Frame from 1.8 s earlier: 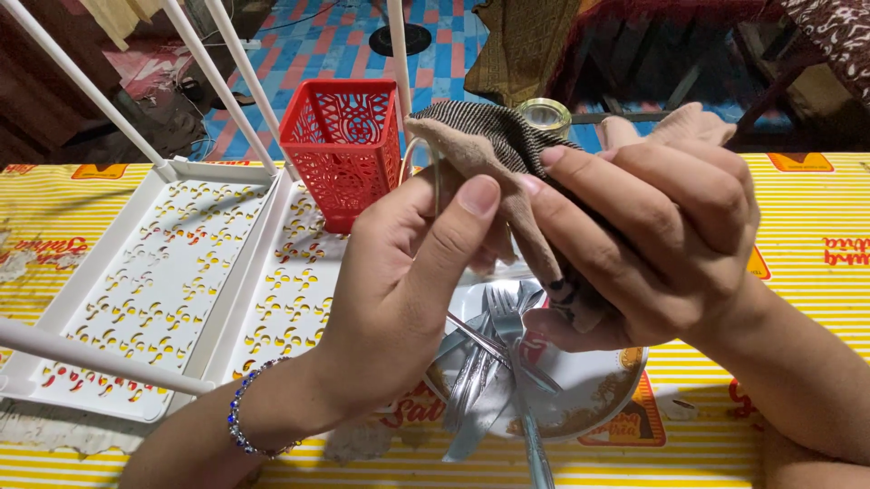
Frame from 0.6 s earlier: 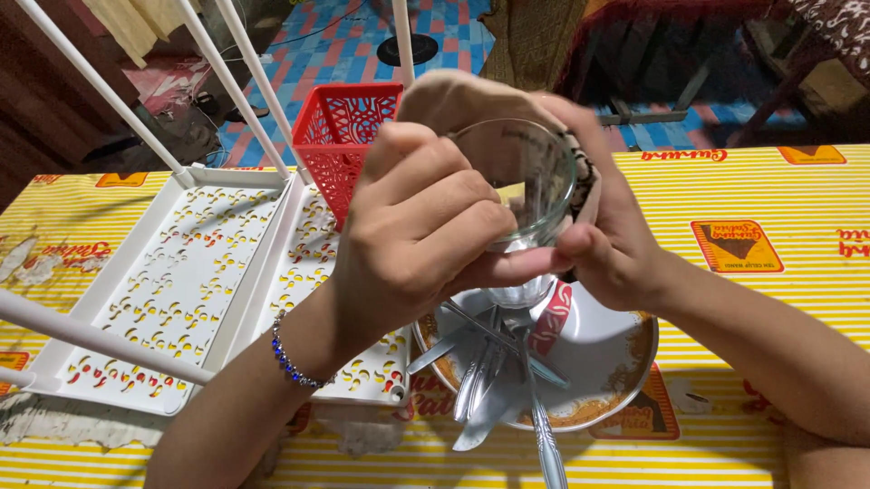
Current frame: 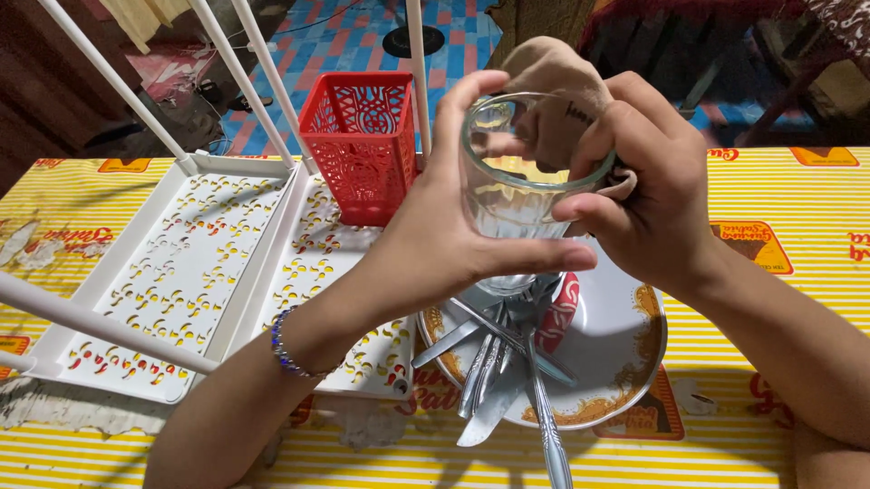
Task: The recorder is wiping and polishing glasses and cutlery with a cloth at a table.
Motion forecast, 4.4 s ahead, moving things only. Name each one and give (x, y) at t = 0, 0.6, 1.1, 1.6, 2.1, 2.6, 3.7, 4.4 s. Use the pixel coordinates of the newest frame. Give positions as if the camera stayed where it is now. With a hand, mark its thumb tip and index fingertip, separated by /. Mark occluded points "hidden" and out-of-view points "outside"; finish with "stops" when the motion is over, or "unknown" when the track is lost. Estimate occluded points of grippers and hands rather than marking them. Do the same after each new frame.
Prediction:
clear drinking glass: (523, 183) (509, 184) (462, 206) (519, 231) (520, 245) (536, 238) (519, 149) (458, 140)
beige and black cloth: (564, 102) (621, 148) (565, 194) (531, 222) (550, 270) (484, 213) (541, 174) (599, 147)
left hand: (592, 268)/(498, 75) (519, 240)/(530, 89) (527, 212)/(599, 140) (585, 253)/(660, 222) (547, 244)/(630, 192) (589, 238)/(711, 276) (495, 115)/(519, 148) (485, 130)/(461, 92)
right hand: (551, 225)/(585, 166) (644, 209)/(654, 113) (534, 253)/(517, 234) (579, 284)/(549, 256) (545, 245)/(537, 260) (551, 302)/(494, 255) (573, 189)/(532, 140) (536, 234)/(537, 198)

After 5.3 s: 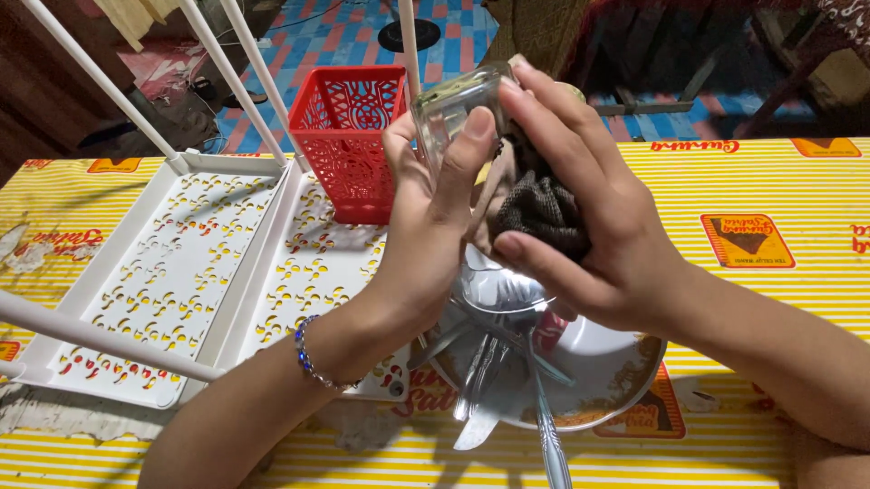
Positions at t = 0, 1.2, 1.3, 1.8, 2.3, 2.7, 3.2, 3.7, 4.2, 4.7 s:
clear drinking glass: (476, 170) (502, 193) (510, 196) (531, 211) (522, 206) (493, 179) (534, 262) (442, 179) (459, 138) (458, 135)
beige and black cloth: (533, 204) (575, 221) (583, 221) (617, 241) (628, 222) (566, 242) (591, 201) (544, 215) (552, 202) (471, 177)
left hand: (474, 104)/(448, 106) (451, 145)/(497, 103) (465, 144)/(508, 110) (543, 210)/(507, 116) (468, 195)/(519, 130) (548, 221)/(474, 126) (549, 238)/(560, 183) (271, 69)/(438, 104) (354, 138)/(455, 59) (303, 99)/(431, 72)
right hand: (499, 243)/(512, 94) (500, 298)/(530, 123) (500, 299)/(532, 123) (555, 316)/(578, 112) (542, 341)/(523, 135) (496, 246)/(565, 101) (603, 239)/(584, 66) (568, 193)/(502, 144) (592, 137)/(518, 127) (506, 236)/(479, 198)

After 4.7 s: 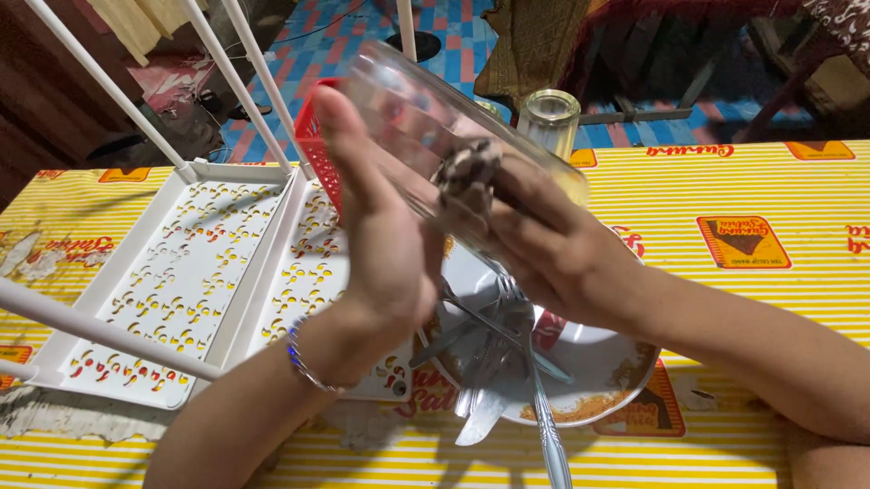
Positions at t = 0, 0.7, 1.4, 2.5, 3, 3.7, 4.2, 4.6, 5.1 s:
clear drinking glass: (455, 143) (513, 231) (524, 253) (347, 112) (271, 98) (262, 126) (295, 137) (306, 143) (314, 172)
beige and black cloth: (469, 183) (463, 216) (472, 237) (457, 245) (471, 240) (466, 277) stops
left hand: (305, 111)/(429, 82) (393, 188)/(482, 171) (413, 234)/(491, 198) (178, 42)/(262, 15) (232, 51)/(178, 58) (270, 66)/(211, 45) (295, 104)/(259, 94) (318, 115)/(281, 111) (317, 115)/(289, 121)
right hand: (504, 241)/(476, 203) (495, 278)/(459, 232) (487, 290)/(471, 229) (496, 285)/(461, 246) (529, 319)/(452, 280) (523, 319)/(467, 291) (526, 317)/(463, 291) (526, 316)/(459, 289) (521, 312)/(459, 285)

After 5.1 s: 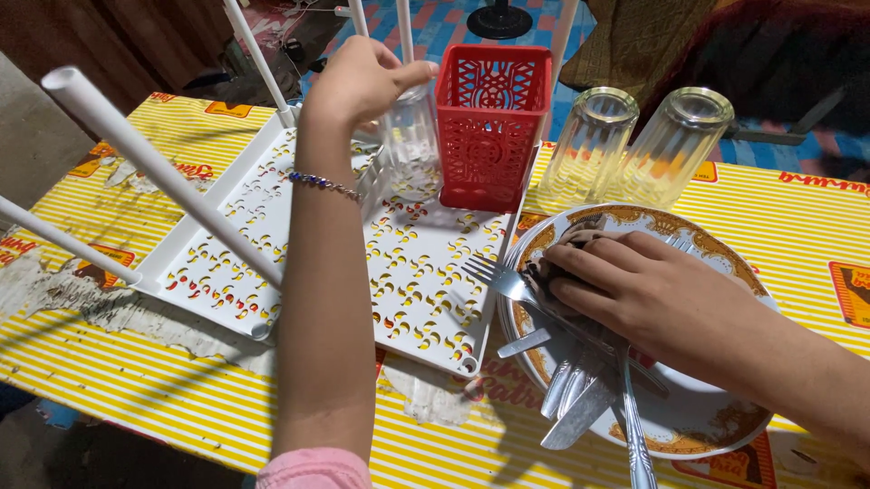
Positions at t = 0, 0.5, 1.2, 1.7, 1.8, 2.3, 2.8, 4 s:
clear drinking glass: (412, 136) (414, 140) (408, 142) (410, 145) (409, 150) (413, 141) (394, 154) (479, 148)
beige and black cloth: (564, 265) (564, 266) (615, 271) stops
red plastic cutlery holder: (491, 129) (491, 129) (491, 129) (491, 129) (491, 129) (491, 129) (491, 129) (426, 165)
left hand: (430, 76)/(398, 79) (421, 138)/(422, 68) (423, 141)/(412, 73) (421, 143)/(411, 73) (420, 145)/(408, 78) (443, 132)/(417, 69) (421, 156)/(391, 92) (496, 146)/(478, 5)
right hand: (617, 320)/(554, 279) (603, 309)/(558, 264) (545, 126)/(575, 122) outside outside/(555, 9) outside/(567, 26) (542, 157)/(536, 92) (496, 192)/(480, 130)

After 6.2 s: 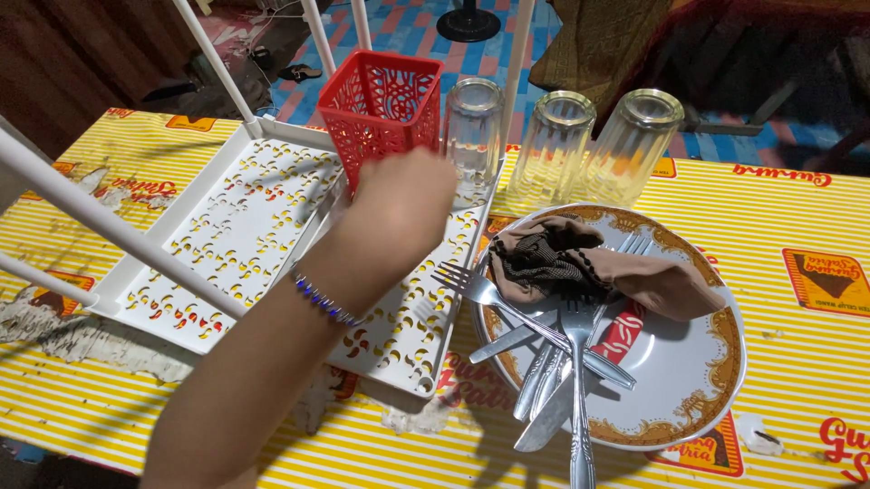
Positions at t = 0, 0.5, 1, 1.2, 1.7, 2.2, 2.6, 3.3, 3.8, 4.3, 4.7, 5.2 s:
beige and black cloth: (585, 268) (585, 268) (585, 268) (558, 247) (602, 194) (651, 165) (589, 189) (585, 210) (624, 181) (627, 180) (582, 192) (572, 199)
metal fork: (578, 387) (578, 387) (578, 387) (578, 387) (617, 279) (547, 180) (541, 255) (510, 197) (488, 192) (492, 201) (569, 193) (583, 181)
white plastic rack tray with poles: (401, 278) (383, 266) (384, 271) (379, 277) stops
left hand: (420, 213)/(427, 205) (419, 406)/(383, 355) (446, 406)/(422, 337) (532, 358)/(594, 316) (602, 317)/(631, 306) (546, 226)/(548, 177) (546, 219)/(585, 210) (529, 186)/(571, 169) (483, 174)/(535, 185) (497, 177)/(515, 202) (560, 244)/(577, 244) (562, 238)/(586, 242)

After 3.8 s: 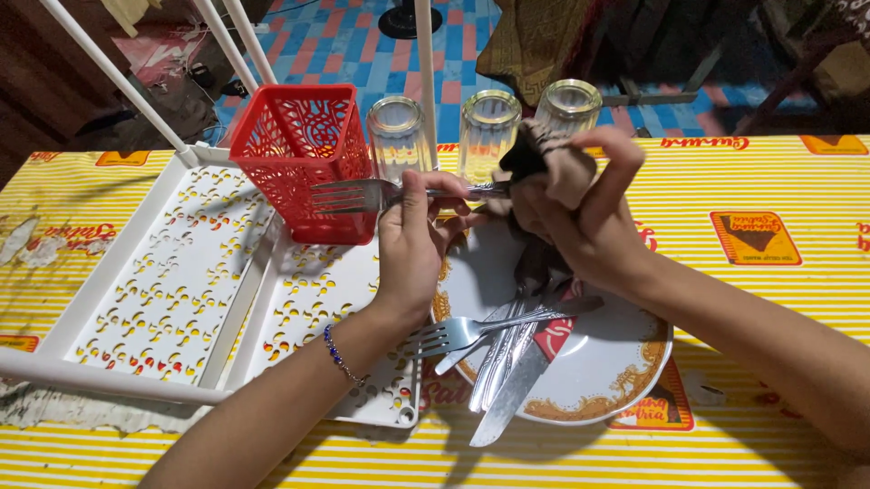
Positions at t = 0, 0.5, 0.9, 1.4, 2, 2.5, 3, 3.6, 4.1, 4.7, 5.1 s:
beige and black cloth: (551, 166) (555, 164) (514, 181) (503, 190) (568, 172) (563, 169) (473, 152) (633, 97) (622, 127) (524, 155) (568, 123)
metal fork: (415, 194) (419, 202) (494, 185) (505, 172) (507, 194) (507, 196) hidden hidden hidden (493, 182) (500, 183)
left hand: (405, 177)/(460, 182) (420, 179)/(442, 201) (492, 236)/(508, 233) (491, 231)/(517, 231) (504, 224)/(536, 226) (502, 225)/(513, 247) (485, 221)/(487, 252) (491, 221)/(502, 236) (494, 231)/(493, 253) (487, 216)/(498, 239) (494, 214)/(498, 242)
right hand: (544, 193)/(576, 155) (574, 209)/(577, 162) (511, 246)/(484, 223) (511, 247)/(485, 230) (598, 140)/(536, 140) (562, 169)/(547, 132) (478, 183)/(443, 178) (479, 171)/(490, 150) (484, 212)/(462, 200) (582, 54)/(474, 103) (700, 63)/(555, 79)

